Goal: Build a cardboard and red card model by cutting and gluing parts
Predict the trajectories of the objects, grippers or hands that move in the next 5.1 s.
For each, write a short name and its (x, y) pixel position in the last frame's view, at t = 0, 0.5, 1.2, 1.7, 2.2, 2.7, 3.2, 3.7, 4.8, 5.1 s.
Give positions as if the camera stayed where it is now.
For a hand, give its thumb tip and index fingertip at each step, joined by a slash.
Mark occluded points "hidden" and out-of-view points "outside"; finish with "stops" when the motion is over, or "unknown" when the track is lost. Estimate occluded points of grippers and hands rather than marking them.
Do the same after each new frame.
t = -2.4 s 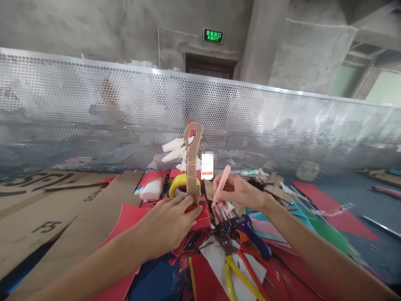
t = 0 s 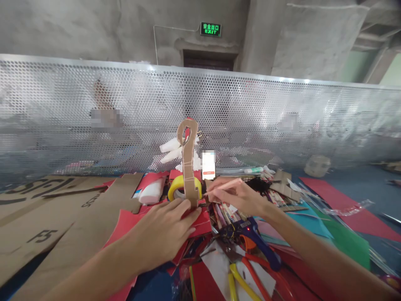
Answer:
pink pen: (224, 186) (217, 209) (219, 211) (220, 209) (221, 212) stops
L-shaped red card sheet: (125, 230) (124, 229) (109, 264) (96, 262) (115, 284) (124, 290) (118, 278) (122, 284) (122, 283) (113, 277)
left hand: (189, 223)/(201, 213) (184, 224)/(199, 214) (153, 222)/(164, 214) (140, 220)/(134, 223) (143, 238)/(129, 245) (128, 278)/(119, 275) (143, 234)/(119, 245) (149, 234)/(127, 248) (135, 255)/(120, 256) (134, 246)/(116, 246)
right hand: (214, 193)/(208, 198) (207, 226)/(204, 213) (210, 219)/(206, 219) (212, 216)/(208, 217) (215, 215)/(210, 219) (216, 216)/(213, 219) stops

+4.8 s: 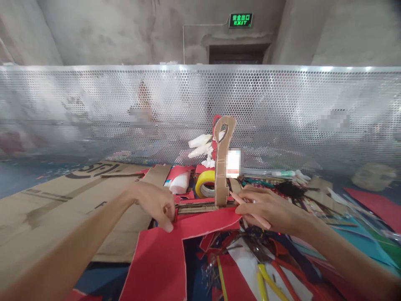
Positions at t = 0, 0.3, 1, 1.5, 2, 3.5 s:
pink pen: (251, 212) (252, 209) (264, 193) (256, 200) (252, 203) (261, 188)
L-shaped red card sheet: (163, 253) (157, 246) (156, 242) (158, 241) stops
left hand: (172, 233)/(160, 231) (172, 225)/(157, 222) (175, 217)/(160, 209) (179, 217)/(163, 208) stops
right hand: (247, 213)/(242, 217) (247, 212)/(243, 217) (267, 195)/(259, 199) (250, 198)/(242, 203) (242, 202)/(237, 206) (248, 196)/(257, 192)

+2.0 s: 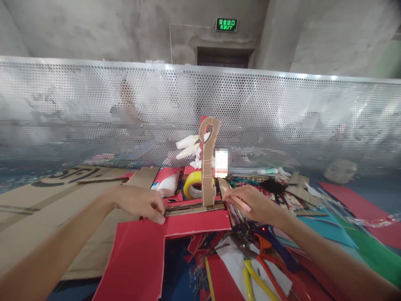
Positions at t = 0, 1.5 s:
pink pen: (239, 201) (246, 187)
right hand: (229, 202)/(225, 205) (235, 196)/(243, 191)

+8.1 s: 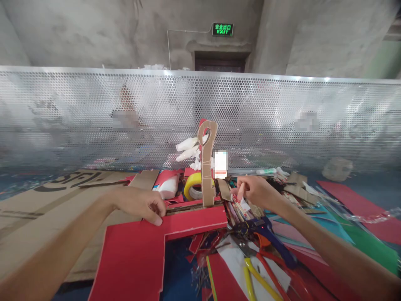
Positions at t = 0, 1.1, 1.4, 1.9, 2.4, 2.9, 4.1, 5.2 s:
pink pen: (241, 191) (252, 180) (246, 173) (241, 180) (247, 181) (252, 178) (259, 173) (262, 170)
L-shaped red card sheet: (139, 250) (136, 265) (135, 269) (132, 269) (134, 264) (135, 263) (135, 267) hidden
right hand: (237, 189)/(244, 195) (249, 184)/(245, 182) (238, 176)/(241, 179) (236, 183)/(239, 181) (236, 189)/(245, 181) (236, 182)/(244, 179) (243, 180)/(252, 174) (242, 160)/(239, 173)

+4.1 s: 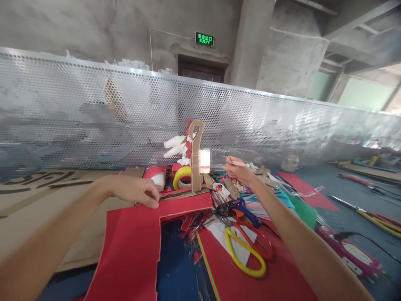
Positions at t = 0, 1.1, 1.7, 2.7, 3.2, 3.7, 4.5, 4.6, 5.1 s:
pink pen: (236, 163) (238, 160) (195, 179) (182, 202) (182, 203) (182, 203) (176, 205) stops
L-shaped red card sheet: (136, 242) hidden (135, 248) (136, 246) (133, 244) (135, 244) (133, 250) stops
right hand: (224, 169)/(231, 165) (223, 152)/(222, 163) (186, 185)/(183, 186) (173, 205)/(170, 205) (173, 206)/(169, 206) (173, 206)/(170, 207) (170, 208)/(165, 207) stops

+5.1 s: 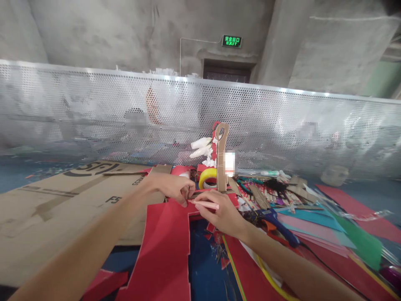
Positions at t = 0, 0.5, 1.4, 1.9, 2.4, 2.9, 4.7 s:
pink pen: (205, 204) (208, 201) (255, 169) (260, 166) (264, 163) (261, 165) (236, 199)
L-shaped red card sheet: (167, 239) (167, 239) (191, 228) (233, 217) (242, 227) (242, 231) (249, 289)
cardboard model with looped neck and red base: (221, 184) (221, 183) (226, 177) (226, 177) (227, 174) (226, 177) (196, 180)
left hand: (185, 208)/(188, 198) (185, 208)/(188, 198) (202, 192)/(208, 186) (235, 182)/(230, 172) (236, 195)/(228, 193) (231, 204)/(226, 201) (194, 195)/(203, 181)
right hand: (198, 206)/(194, 205) (201, 202)/(198, 202) (246, 183)/(247, 174) (250, 164)/(244, 172) (252, 168)/(257, 164) (247, 169)/(255, 165) (230, 215)/(235, 203)

